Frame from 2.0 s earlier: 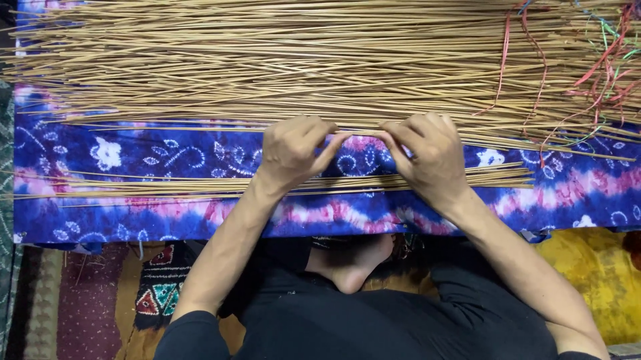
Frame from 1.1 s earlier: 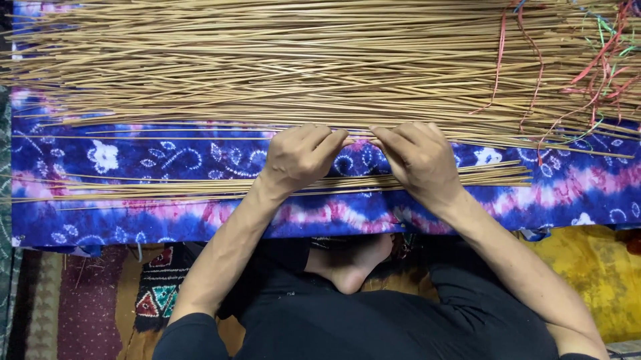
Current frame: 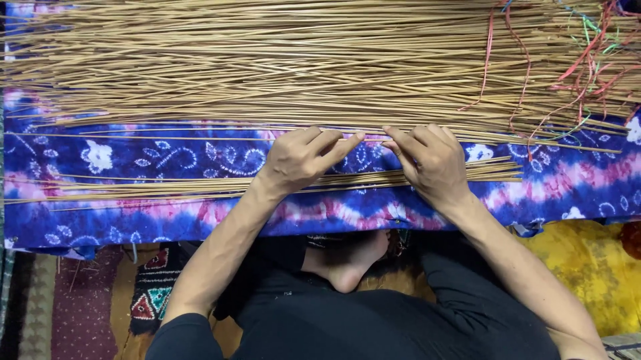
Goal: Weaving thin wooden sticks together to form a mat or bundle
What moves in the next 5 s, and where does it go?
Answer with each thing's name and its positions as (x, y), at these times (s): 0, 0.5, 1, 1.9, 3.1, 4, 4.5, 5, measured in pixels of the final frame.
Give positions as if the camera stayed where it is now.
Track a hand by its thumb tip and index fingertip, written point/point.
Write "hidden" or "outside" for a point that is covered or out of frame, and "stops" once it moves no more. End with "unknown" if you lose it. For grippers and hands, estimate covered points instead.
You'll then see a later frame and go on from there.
left hand: (341, 140)/(358, 135) (344, 147)/(368, 137) (335, 140)/(351, 132) (332, 138)/(346, 134) (334, 137)/(344, 133) (344, 137)/(347, 135) (344, 137)/(345, 138) (345, 138)/(345, 140)
right hand: (388, 143)/(387, 133) (387, 142)/(385, 132) (389, 136)/(384, 130) (401, 125)/(394, 121) (386, 130)/(378, 131) (381, 137)/(369, 134) (370, 141)/(364, 137) (366, 142)/(368, 138)

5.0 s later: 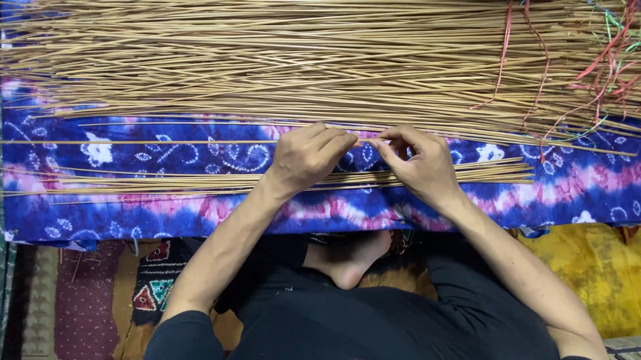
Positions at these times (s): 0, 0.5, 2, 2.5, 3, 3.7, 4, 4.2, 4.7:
single thin wooden stick: (274, 141) (277, 142) (283, 151) (285, 149) (284, 157) (354, 153) (359, 160) (368, 167) (393, 169)
left hand: (352, 137)/(352, 139) (355, 140)/(355, 139) (349, 146)/(368, 140) (348, 146)/(351, 148) (343, 155)/(351, 152) (327, 154)/(331, 151) (324, 162)/(328, 158) (329, 169)/(333, 166) (319, 169)/(320, 166)
right hand: (374, 141)/(376, 136) (377, 144)/(373, 139) (412, 149)/(394, 140) (402, 150)/(387, 146) (388, 157)/(374, 151) (391, 160)/(376, 153) (382, 163)/(365, 157) (367, 171)/(353, 168) (359, 170)/(353, 169)

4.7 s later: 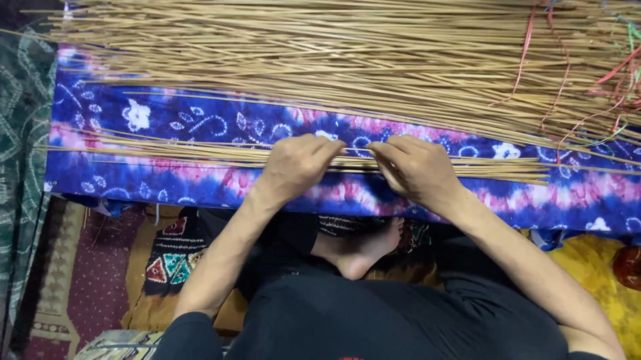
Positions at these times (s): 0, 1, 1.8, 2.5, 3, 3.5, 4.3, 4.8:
single thin wooden stick: (411, 154) (465, 161) (485, 154) (487, 149) (469, 144) (443, 146) (376, 150) (307, 136)
left hand: (339, 148)/(340, 146) (347, 147)/(353, 145) (329, 139)/(334, 135) (320, 142)/(327, 118) (279, 110)/(292, 106) (314, 130)/(322, 126) (350, 147)/(360, 144) (343, 136)/(353, 131)
right hand: (377, 153)/(372, 152) (388, 153)/(376, 148) (395, 143)/(381, 141) (380, 141)/(365, 142) (387, 131)/(369, 128) (376, 137)/(360, 135) (375, 151)/(367, 147) (384, 148)/(380, 144)

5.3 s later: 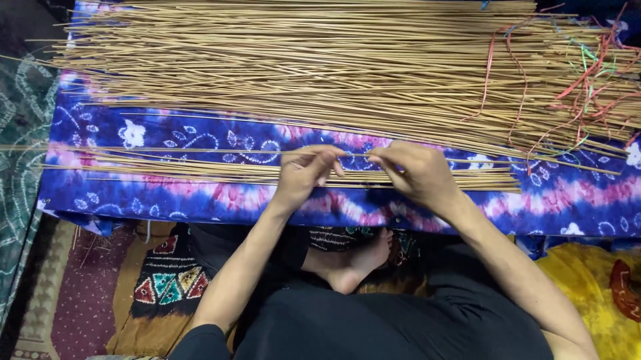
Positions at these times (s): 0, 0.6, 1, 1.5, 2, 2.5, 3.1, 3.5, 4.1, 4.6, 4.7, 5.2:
small bundle of thin wooden sticks: (292, 176) (292, 176) (292, 176) (292, 176) (292, 176) (292, 176) (296, 176) (296, 177) (301, 182) (319, 174) (313, 176) (294, 175)
left hand: (331, 151)/(342, 149) (346, 157)/(356, 154) (347, 153)/(355, 146) (328, 141)/(340, 141) (357, 167)/(371, 157) (326, 154)/(341, 152) (356, 173)/(359, 174) (372, 189)/(378, 174) (367, 187)/(371, 179) (361, 176)/(367, 163) (369, 180)/(376, 165) (399, 195)/(373, 173)
right hand: (373, 158)/(369, 155) (372, 160)/(367, 157) (381, 156)/(379, 156) (429, 135)/(434, 152) (393, 159)/(392, 162) (432, 152)/(428, 123) (415, 180)/(411, 175) (420, 194)/(411, 168) (417, 196)/(416, 179) (433, 160)/(448, 171) (430, 167)/(441, 177) (588, 136)/(502, 110)

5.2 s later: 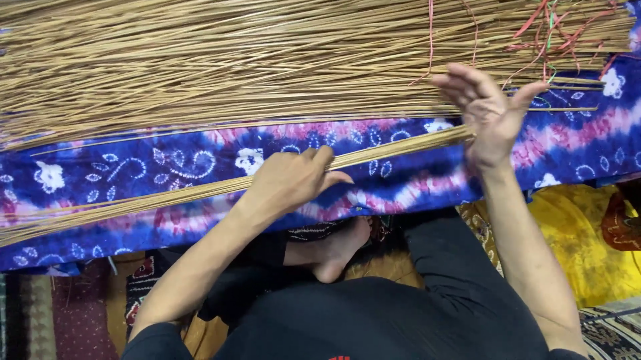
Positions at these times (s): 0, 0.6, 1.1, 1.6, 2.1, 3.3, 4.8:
left hand: (351, 186)/(320, 167) (350, 180)/(320, 172) (345, 176)/(333, 172) (326, 180)/(325, 169) (306, 179)/(310, 168) (265, 182)/(263, 178) (256, 125)/(254, 114)
right hand: (541, 90)/(448, 68) (509, 84)/(413, 91) (356, 160)/(378, 164) (358, 154)/(381, 165) (344, 154)/(368, 163) (352, 167)/(334, 157) (329, 170)/(319, 148)

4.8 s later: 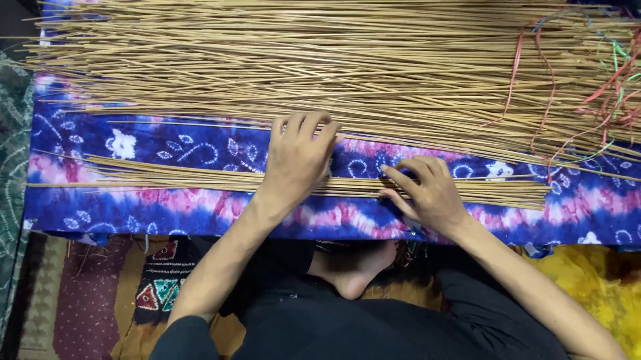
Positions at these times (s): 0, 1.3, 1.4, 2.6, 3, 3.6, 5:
left hand: (335, 136)/(339, 126) (356, 110)/(366, 104) (354, 111)/(363, 104) (356, 127)/(346, 129) (356, 133)/(341, 130) (356, 134)/(338, 130) (353, 134)/(334, 131)
right hand: (385, 190)/(383, 168) (425, 116)/(407, 107) (423, 120)/(413, 115) (405, 135)/(402, 134) (403, 139)/(400, 141) (399, 139)/(397, 142) (404, 142)/(398, 140)

